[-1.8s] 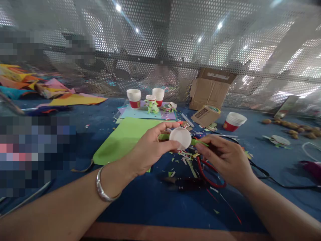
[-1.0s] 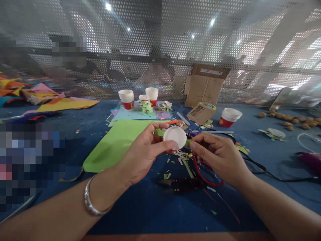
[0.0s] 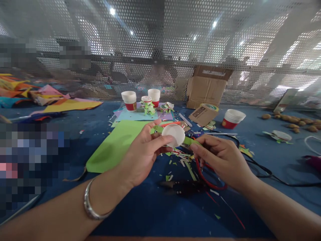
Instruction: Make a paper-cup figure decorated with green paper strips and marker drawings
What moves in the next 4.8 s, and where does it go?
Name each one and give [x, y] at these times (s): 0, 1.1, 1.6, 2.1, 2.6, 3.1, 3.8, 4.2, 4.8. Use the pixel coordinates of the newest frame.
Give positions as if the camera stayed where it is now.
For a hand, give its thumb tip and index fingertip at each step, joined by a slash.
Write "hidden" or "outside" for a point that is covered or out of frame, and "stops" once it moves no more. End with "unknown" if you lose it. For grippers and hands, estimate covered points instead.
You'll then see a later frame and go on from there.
white paper-cup base with green strips: [173, 135] [174, 133] [163, 132] [172, 137] [183, 148] [186, 156] [184, 151] [184, 147] [184, 146]
left hand: [177, 135]/[166, 122] [177, 135]/[172, 129] [168, 131]/[164, 125] [174, 139]/[175, 128] [181, 149]/[187, 139] [188, 150]/[187, 144] [185, 148]/[182, 137] [184, 146]/[183, 136] [184, 147]/[180, 133]
right hand: [190, 145]/[196, 156] [186, 147]/[192, 160] [187, 151]/[191, 162] [189, 150]/[187, 156] [197, 141]/[198, 144] [197, 141]/[198, 146] [197, 137]/[196, 143] [191, 142]/[190, 145] [190, 146]/[190, 144]

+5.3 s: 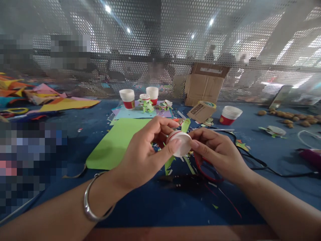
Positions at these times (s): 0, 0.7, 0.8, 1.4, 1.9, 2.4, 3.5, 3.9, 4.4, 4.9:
white paper-cup base with green strips: [180, 143] [171, 136] [164, 129] [166, 153] [164, 156] stops
orange-red marker: [175, 121] [175, 121] [175, 121] [175, 121] [175, 121] [169, 118] [212, 128] [203, 135] [206, 135] [183, 141]
translucent marker cap: hidden hidden hidden hidden hidden hidden [190, 137] [181, 146] hidden hidden
left hand: [184, 142]/[177, 127] [176, 132]/[164, 120] [167, 126]/[157, 114] [168, 145]/[164, 136] [159, 139]/[160, 137] [155, 128]/[156, 134] [200, 137]/[197, 139] [187, 146]/[178, 154] [170, 152]/[173, 138] [162, 170]/[167, 149]
right hand: [187, 140]/[187, 143] [188, 137]/[186, 140] [192, 133]/[191, 136] [197, 137]/[200, 141] [198, 136]/[199, 141] [197, 138]/[198, 144] [199, 127]/[194, 132] [190, 132]/[192, 144] [191, 133]/[192, 136] [172, 142]/[173, 148]

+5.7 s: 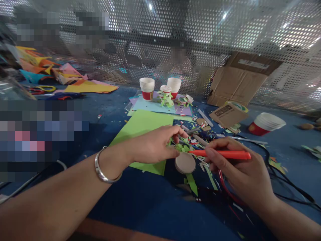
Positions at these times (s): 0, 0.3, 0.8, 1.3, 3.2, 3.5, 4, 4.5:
orange-red marker: [221, 155] [223, 155] [228, 154] [234, 159] [235, 164] [236, 164] [236, 163] [249, 155]
large green paper sheet: [145, 132] [145, 132] [145, 132] [145, 135] hidden [149, 113] [152, 119] [154, 121]
left hand: [181, 156]/[187, 139] [177, 157]/[182, 144] [172, 146]/[171, 149] [162, 166]/[165, 151] unknown
right hand: [207, 149]/[206, 153] [209, 149]/[209, 154] [212, 148]/[213, 151] [217, 152]/[218, 155] [218, 160]/[218, 159] [218, 159]/[218, 159] [219, 158]/[218, 158] [232, 148]/[230, 148]

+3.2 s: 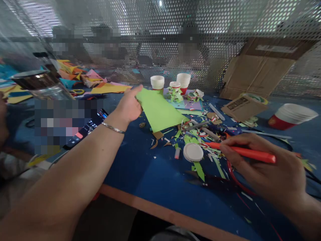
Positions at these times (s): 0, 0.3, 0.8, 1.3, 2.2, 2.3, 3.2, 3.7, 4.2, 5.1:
orange-red marker: [241, 151] [242, 151] [242, 150] [258, 143] [242, 133] [241, 134] [232, 136] [257, 125] [267, 118] [269, 117]
large green paper sheet: hidden [159, 107] [162, 113] [163, 115] [163, 106] [163, 106] [156, 101] [158, 110] stops
right hand: [223, 146]/[223, 146] [223, 145]/[223, 146] [224, 145]/[224, 145] [238, 135]/[237, 137] [228, 134]/[223, 130] [227, 135]/[221, 131] [221, 137]/[216, 133] [240, 126]/[238, 121] [249, 121]/[247, 116] [253, 120]/[249, 115]

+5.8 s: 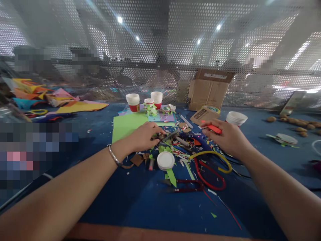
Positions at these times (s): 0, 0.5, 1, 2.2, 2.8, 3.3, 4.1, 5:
orange-red marker: [212, 127] [211, 128] [210, 129] [208, 131] [203, 135] [199, 139] stops
small brown cardboard disc: hidden hidden hidden hidden hidden hidden [155, 136] [166, 165]
grey pen: [171, 136] [164, 142] stops
left hand: [158, 140]/[162, 136] [158, 135]/[161, 131] [158, 138]/[158, 135] [140, 144]/[148, 145] [161, 145]/[163, 134] [153, 140]/[155, 136] [157, 136]/[155, 137] [163, 156]/[163, 162]
right hand: [204, 130]/[201, 128] [202, 131]/[200, 128] [201, 132]/[198, 128] [199, 135]/[197, 130] [193, 137]/[190, 134] [189, 141]/[186, 137] stops

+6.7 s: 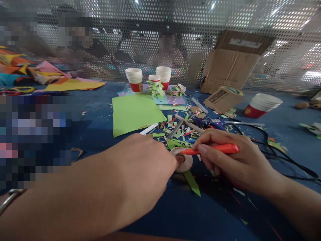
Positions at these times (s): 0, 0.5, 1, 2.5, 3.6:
orange-red marker: [210, 150] [213, 151] [219, 157] [210, 146] [247, 150]
right hand: [196, 146]/[196, 154] [199, 148]/[199, 157] [202, 151]/[204, 164] [192, 139]/[198, 154] [225, 137]/[221, 153]

